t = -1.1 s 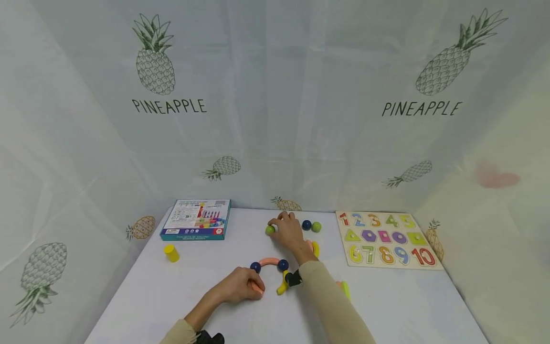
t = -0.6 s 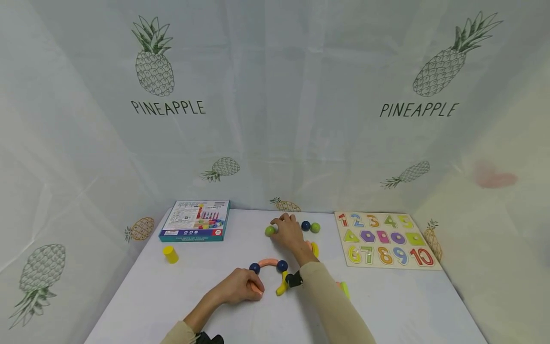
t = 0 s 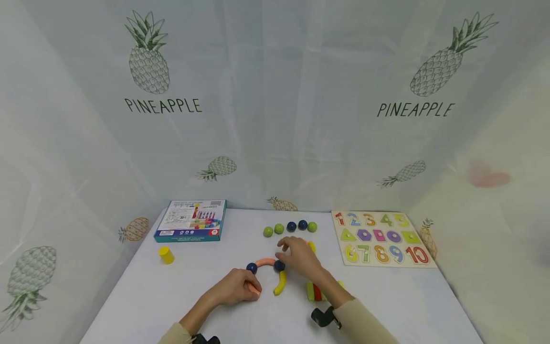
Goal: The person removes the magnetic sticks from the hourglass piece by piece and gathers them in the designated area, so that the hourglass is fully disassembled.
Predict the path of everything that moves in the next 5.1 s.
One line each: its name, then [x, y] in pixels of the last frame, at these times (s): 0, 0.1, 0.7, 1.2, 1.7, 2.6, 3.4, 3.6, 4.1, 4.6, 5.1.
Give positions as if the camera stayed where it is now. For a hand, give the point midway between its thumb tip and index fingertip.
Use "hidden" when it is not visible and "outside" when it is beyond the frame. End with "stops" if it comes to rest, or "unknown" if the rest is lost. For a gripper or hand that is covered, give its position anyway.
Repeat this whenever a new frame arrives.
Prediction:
yellow curved magnetic stick: [281, 283] [281, 283] [280, 285] [282, 285] [283, 285] [318, 251] stops
dark blue magnetic ball: [279, 266] [279, 266] [279, 266] [279, 266] [279, 266] [279, 266] [279, 272] [278, 273] [278, 275] [280, 273] [295, 254]
pink curved magnetic stick: [266, 261] [266, 261] [266, 261] [266, 261] [266, 261] [266, 261] [268, 263] [268, 266] [264, 270] [262, 274] [262, 275]
pink curved magnetic stick: [253, 288] [253, 288] [253, 288] [253, 288] [253, 288] [246, 288] [247, 288] [245, 289] [242, 295] [243, 301] [241, 301]
left hand: [260, 300] [260, 300] [260, 300] [260, 300] [260, 300] [253, 293] [262, 270] [261, 271] [263, 276] [261, 280] [259, 281]
right hand: [278, 254] [281, 265] [284, 281] [284, 281] [285, 280] [320, 249] [284, 268] [276, 280] [273, 286] [276, 281] [293, 258]

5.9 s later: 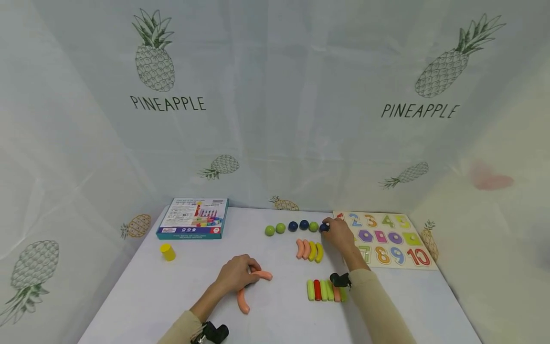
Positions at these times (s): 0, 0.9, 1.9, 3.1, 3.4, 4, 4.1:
pink curved magnetic stick: [263, 274] [263, 274] [266, 273] [317, 243] [328, 251] stops
pink curved magnetic stick: [242, 301] [243, 302] [246, 299] [249, 295] [252, 293] stops
right hand: [327, 231] [328, 231] [268, 279] [317, 246] [331, 252] stops

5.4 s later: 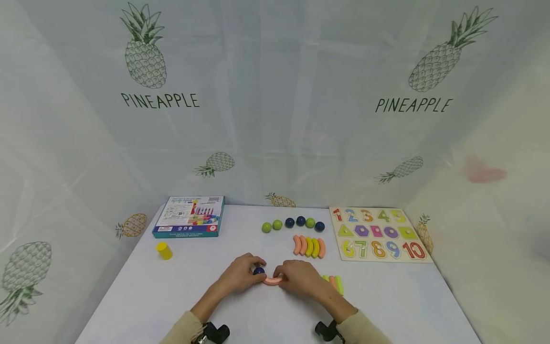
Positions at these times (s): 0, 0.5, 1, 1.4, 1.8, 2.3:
dark blue magnetic ball: [259, 271] [265, 274] [271, 276] [265, 268] [248, 234] [253, 228]
pink curved magnetic stick: [272, 281] [279, 271] [281, 264] [290, 252] [327, 244] [329, 249]
left hand: [266, 276] [271, 281] [278, 285] [270, 272] [251, 238] [254, 230]
right hand: [278, 285] [284, 274] [284, 274] [293, 262] [330, 251] [333, 257]

